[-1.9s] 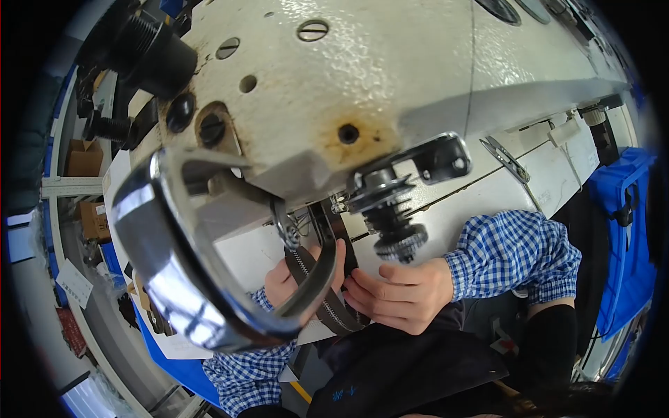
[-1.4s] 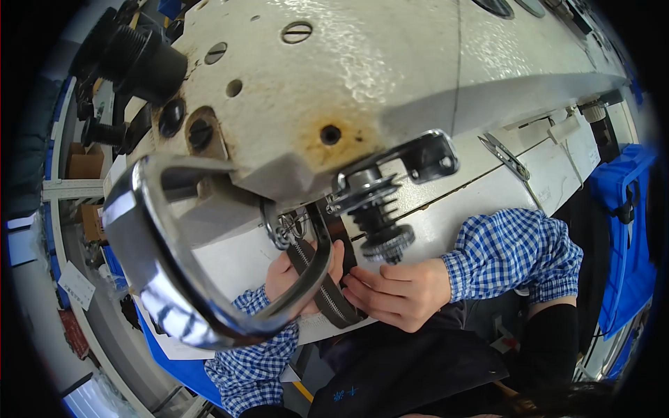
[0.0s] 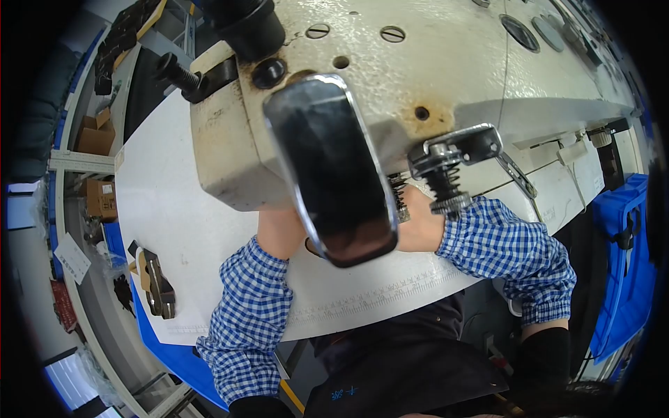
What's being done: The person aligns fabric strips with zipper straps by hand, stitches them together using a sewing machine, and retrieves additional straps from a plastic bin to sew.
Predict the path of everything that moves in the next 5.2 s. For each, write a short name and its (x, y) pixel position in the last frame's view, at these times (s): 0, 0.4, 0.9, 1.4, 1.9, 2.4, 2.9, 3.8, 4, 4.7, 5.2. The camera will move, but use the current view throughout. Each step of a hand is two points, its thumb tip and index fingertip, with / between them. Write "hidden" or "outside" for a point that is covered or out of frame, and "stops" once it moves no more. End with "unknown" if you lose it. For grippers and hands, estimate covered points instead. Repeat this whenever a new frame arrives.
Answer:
olive zipper loop with tan and black fabric strips: hidden (311, 212) (304, 278) (321, 274) (327, 272) (340, 262) (354, 249) (353, 241) (341, 227) (298, 181) (272, 152)
left hand: (308, 204)/(309, 191) (288, 191)/(295, 172) (259, 292)/(261, 279) (297, 301)/(265, 216) (329, 218)/(323, 193) (319, 201)/(315, 189) (348, 244)/(336, 208) (344, 246)/(344, 216) (341, 240)/(345, 215) (307, 206)/(311, 198) (301, 194)/(295, 172)
right hand: (376, 222)/(361, 209) (369, 217)/(343, 206) (365, 241)/(352, 221) (362, 303)/(346, 288) (372, 268)/(355, 250) (372, 250)/(357, 231) (369, 320)/(348, 309) (387, 293)/(374, 276) (378, 274)/(367, 257) (378, 223)/(360, 208) (368, 234)/(344, 221)

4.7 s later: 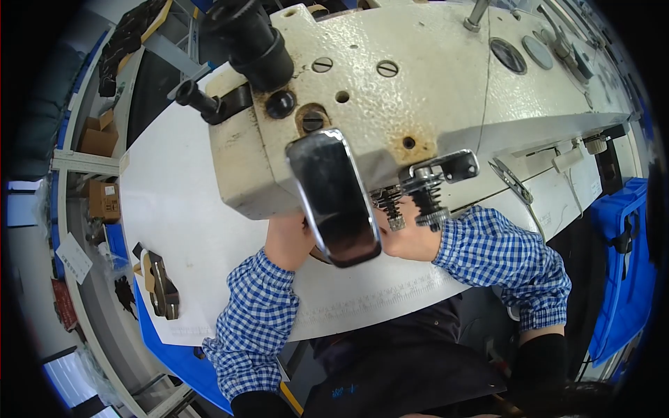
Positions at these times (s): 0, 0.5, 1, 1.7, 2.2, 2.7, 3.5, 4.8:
olive zipper loop with tan and black fabric strips: (302, 186) (277, 159) (266, 120) (266, 120) hidden hidden hidden hidden
olive zipper loop with tan and black fabric strips: (162, 285) (162, 285) (158, 278) (277, 282) (362, 307) (353, 337) (301, 279) (281, 247)
left hand: (309, 211)/(313, 203) (304, 199)/(299, 179) (157, 291)/(150, 289) (262, 355)/(231, 319) (287, 312)/(281, 302) (304, 381)/(301, 377) (235, 272)/(254, 226) (311, 307)/(271, 244)
right hand: (377, 227)/(359, 212) (367, 237)/(344, 224) (365, 245)/(339, 239) (303, 359)/(283, 338) (450, 331)/(449, 319) (426, 331)/(432, 330) (352, 349)/(336, 336) (351, 267)/(339, 258)

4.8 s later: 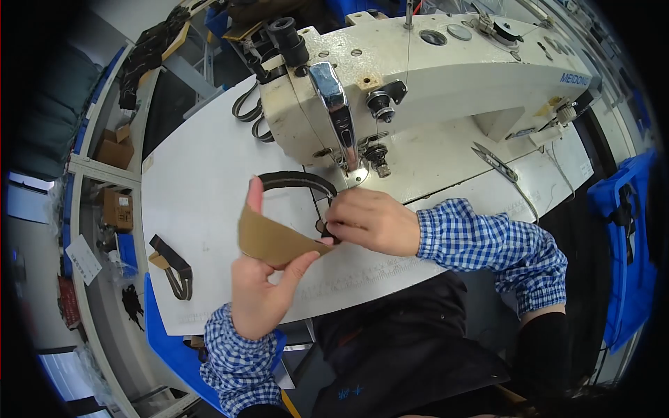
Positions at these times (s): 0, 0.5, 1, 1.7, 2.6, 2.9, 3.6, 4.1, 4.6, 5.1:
olive zipper loop with tan and black fabric strips: (287, 225) (317, 243) (304, 229) (284, 206) (289, 196) (291, 197) (340, 254) (343, 249) (347, 245) (350, 241)
left hand: (310, 264)/(278, 199) (335, 231)/(342, 205) (330, 201)/(332, 186) (270, 225)/(279, 192) (274, 191)/(243, 157) (274, 192)/(244, 156) (342, 232)/(345, 193) (347, 211)/(337, 187) (322, 207)/(323, 193) (337, 227)/(327, 192)
right hand: (349, 237)/(337, 226) (376, 266)/(359, 248) (374, 214)/(355, 195) (361, 212)/(346, 197) (342, 231)/(342, 221) (341, 230)/(342, 221) (388, 289)/(371, 271) (384, 273)/(370, 255) (374, 226)/(360, 212) (382, 277)/(370, 259)

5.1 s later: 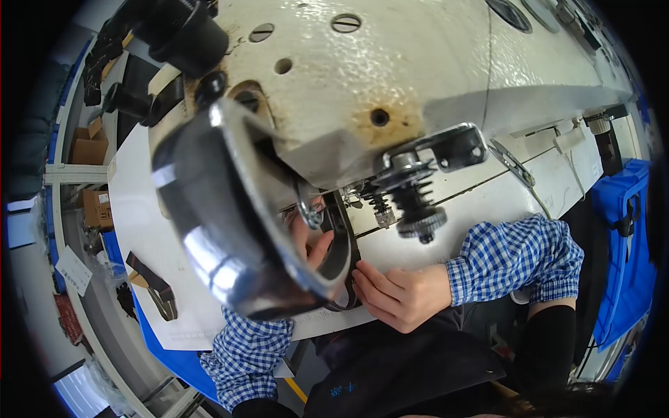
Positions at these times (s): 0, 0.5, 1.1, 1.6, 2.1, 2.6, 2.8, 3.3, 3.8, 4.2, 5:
olive zipper loop with tan and black fabric strips: (345, 261) (340, 262) (350, 265) (341, 259) (347, 254) (333, 235) (327, 227) (313, 207) (286, 263) (297, 279) (308, 274)
left hand: (328, 243)/(313, 204) (336, 252)/(326, 210) (328, 292)/(339, 270) (330, 276)/(317, 241) (351, 262)/(318, 213) (327, 226)/(330, 206) (311, 210)/(316, 199) (284, 173)/(271, 151) (248, 270)/(246, 260) (275, 298)/(268, 233) (328, 255)/(319, 220)
right hand: (383, 299)/(369, 281) (385, 302)/(373, 285) (386, 312)/(375, 299) (384, 307)/(367, 288) (385, 305)/(374, 287) (377, 266)/(363, 246) (370, 244)/(353, 228) (367, 215)/(341, 201) (353, 254)/(347, 235) (360, 298)/(331, 284) (374, 279)/(352, 263)

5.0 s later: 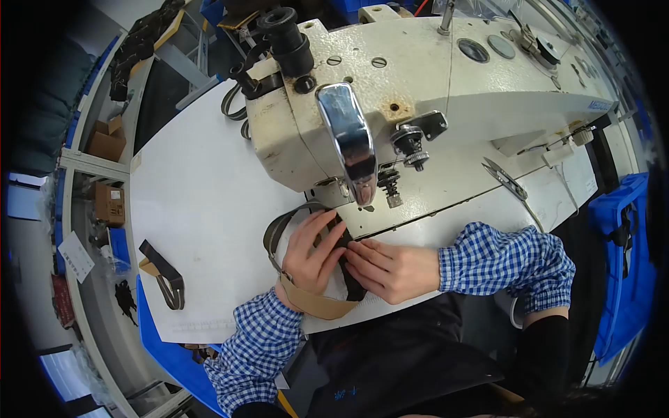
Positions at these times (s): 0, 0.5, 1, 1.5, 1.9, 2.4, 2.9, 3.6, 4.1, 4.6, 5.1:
olive zipper loop with tan and black fabric strips: (319, 266) hidden hidden hidden (350, 260) (352, 270) (349, 228) (354, 217) (281, 145) (280, 164) (280, 164)
olive zipper loop with tan and black fabric strips: (162, 274) (162, 274) (162, 274) (162, 274) (162, 274) (162, 274) (162, 274) (162, 274) (162, 274) (157, 273) (313, 268)
left hand: (338, 252)/(334, 217) (336, 208)/(338, 197) (329, 207)/(325, 188) (336, 207)/(331, 187) (338, 223)/(335, 205) (341, 230)/(340, 211) (306, 218)/(325, 208) (324, 199)/(323, 187) (320, 197)/(314, 176) (177, 294)/(166, 293) (294, 301)/(283, 265)
right hand: (378, 278)/(359, 260) (375, 234)/(354, 211) (375, 233)/(356, 210) (369, 242)/(353, 228) (364, 317)/(332, 300) (381, 307)/(371, 291) (375, 271)/(369, 254) (375, 221)/(370, 213) (369, 228)/(349, 214) (366, 241)/(342, 233) (334, 330)/(318, 306)

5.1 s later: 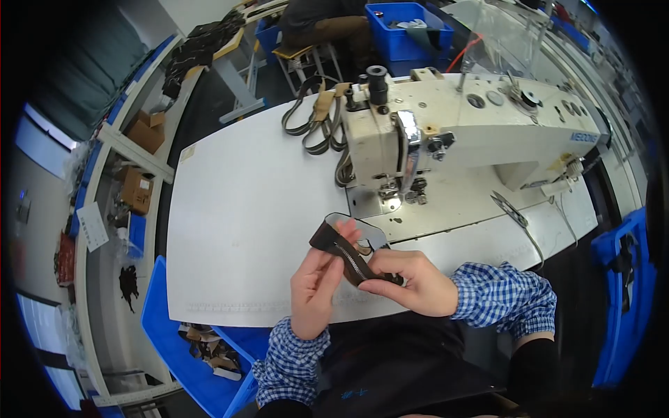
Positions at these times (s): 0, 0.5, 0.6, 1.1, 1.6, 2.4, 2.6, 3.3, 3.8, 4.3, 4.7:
olive zipper loop with tan and black fabric strips: (353, 251) (387, 278) (399, 278) (354, 295) (340, 254) (342, 254) (347, 256) (340, 234) (347, 257) (326, 243) (311, 232)
left hand: (339, 266)/(337, 237) (321, 272)/(326, 249) (327, 287)/(340, 262) (280, 303)/(292, 279) (327, 217)/(332, 194) (353, 246)/(336, 200) (358, 248)/(341, 204) (354, 269)/(355, 218) (369, 245)/(376, 220) (367, 216)/(358, 205) (356, 220)/(354, 201)
right hand: (368, 293)/(358, 273) (456, 289)/(450, 279) (459, 257)/(461, 243) (416, 273)/(414, 291) (377, 300)/(368, 294) (387, 305)/(371, 293) (387, 306)/(375, 281) (389, 258)/(383, 249) (400, 272)/(389, 254) (403, 234)/(398, 221) (401, 237)/(398, 228)

